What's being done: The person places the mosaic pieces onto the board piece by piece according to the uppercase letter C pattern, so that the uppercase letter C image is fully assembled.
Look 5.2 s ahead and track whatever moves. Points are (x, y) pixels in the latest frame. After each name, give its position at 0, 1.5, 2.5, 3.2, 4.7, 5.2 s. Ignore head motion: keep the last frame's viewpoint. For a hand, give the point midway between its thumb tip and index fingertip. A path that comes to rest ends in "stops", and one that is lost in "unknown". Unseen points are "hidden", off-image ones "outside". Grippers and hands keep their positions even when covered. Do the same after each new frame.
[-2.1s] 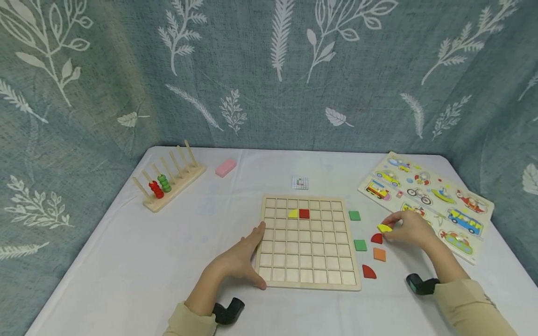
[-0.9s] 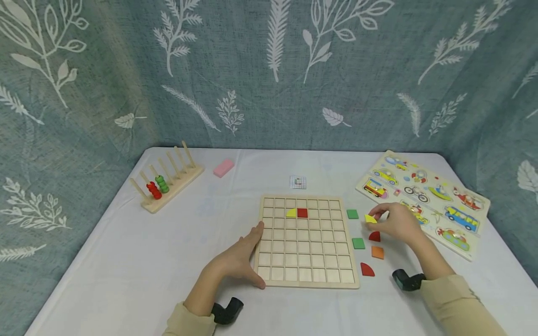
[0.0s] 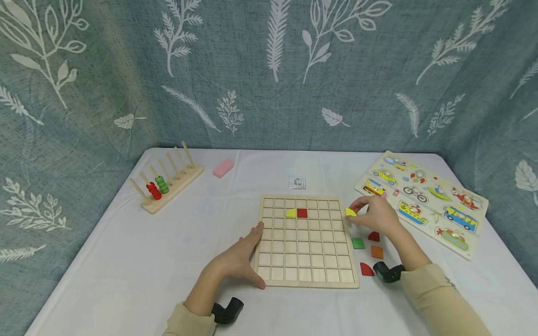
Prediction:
yellow quarter-circle tile: (351, 213) (319, 208) (311, 210) stops
right hand: (336, 213) (306, 210) (299, 211) (300, 212) (328, 204) (339, 204)

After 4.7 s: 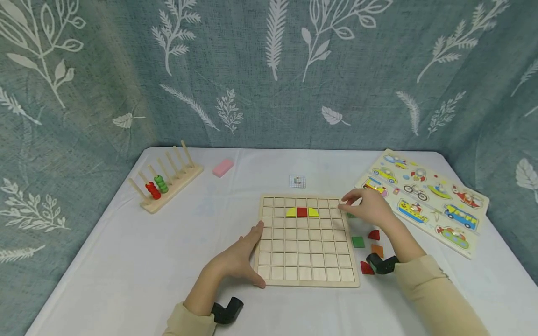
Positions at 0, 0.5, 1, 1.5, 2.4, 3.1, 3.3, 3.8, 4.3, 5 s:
green square tile: (351, 216) (351, 216) (351, 216) (351, 216) (352, 213) (352, 213) (352, 213) (346, 213) (336, 215) (323, 216)
right hand: (328, 203) (339, 203) (342, 205) (340, 209) (339, 212) (340, 212) (340, 211) (334, 212) (324, 214) (312, 216)

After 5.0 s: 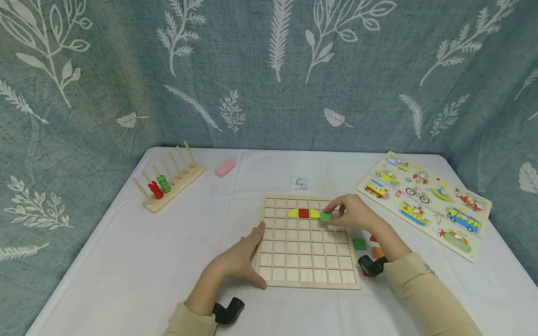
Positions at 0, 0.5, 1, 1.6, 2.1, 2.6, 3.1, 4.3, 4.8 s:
green square tile: (325, 217) (315, 217) (305, 218) (296, 220) (293, 222) stops
right hand: (314, 217) (304, 218) (294, 219) (286, 221) (282, 222) (281, 223) (282, 223) (288, 217) (301, 212)

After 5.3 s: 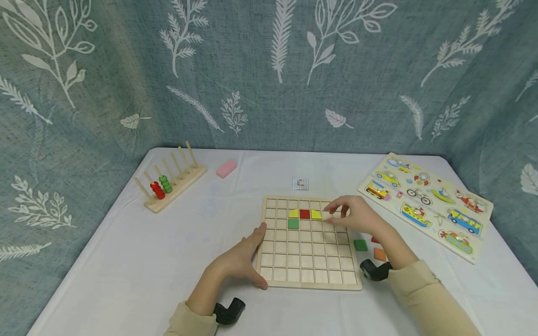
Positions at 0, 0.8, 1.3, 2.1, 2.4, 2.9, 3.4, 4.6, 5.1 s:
green square tile: (361, 245) (361, 245) (361, 245) (361, 245) (361, 244) (361, 245) (362, 242) (347, 241) (340, 240)
right hand: (314, 215) (330, 223) (339, 232) (344, 241) (346, 242) (346, 243) (348, 241) (334, 239) (327, 239)

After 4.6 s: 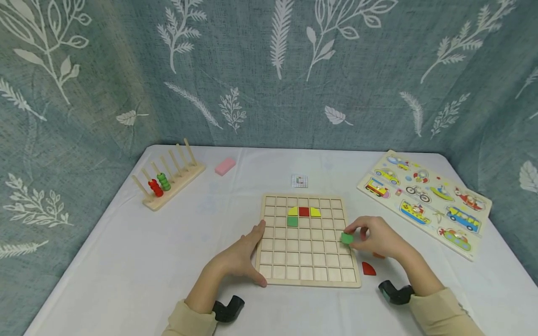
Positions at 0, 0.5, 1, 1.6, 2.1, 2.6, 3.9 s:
green square tile: (346, 239) (340, 238) (330, 236) (320, 233) (314, 232) (305, 232) (293, 231)
right hand: (333, 237) (326, 237) (318, 235) (308, 233) (301, 232) (293, 231) (281, 230)

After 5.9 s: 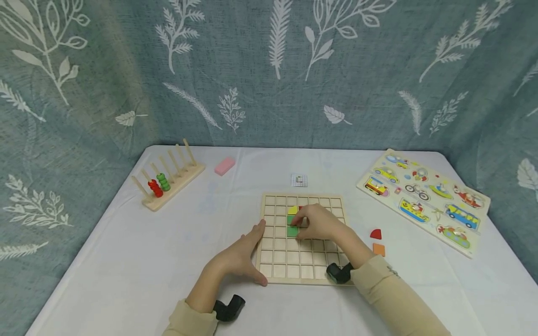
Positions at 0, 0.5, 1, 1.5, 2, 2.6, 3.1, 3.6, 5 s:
right hand: (282, 230) (287, 229) (293, 227) (301, 225) (311, 228) (323, 233) (331, 237) (338, 244) (348, 263)

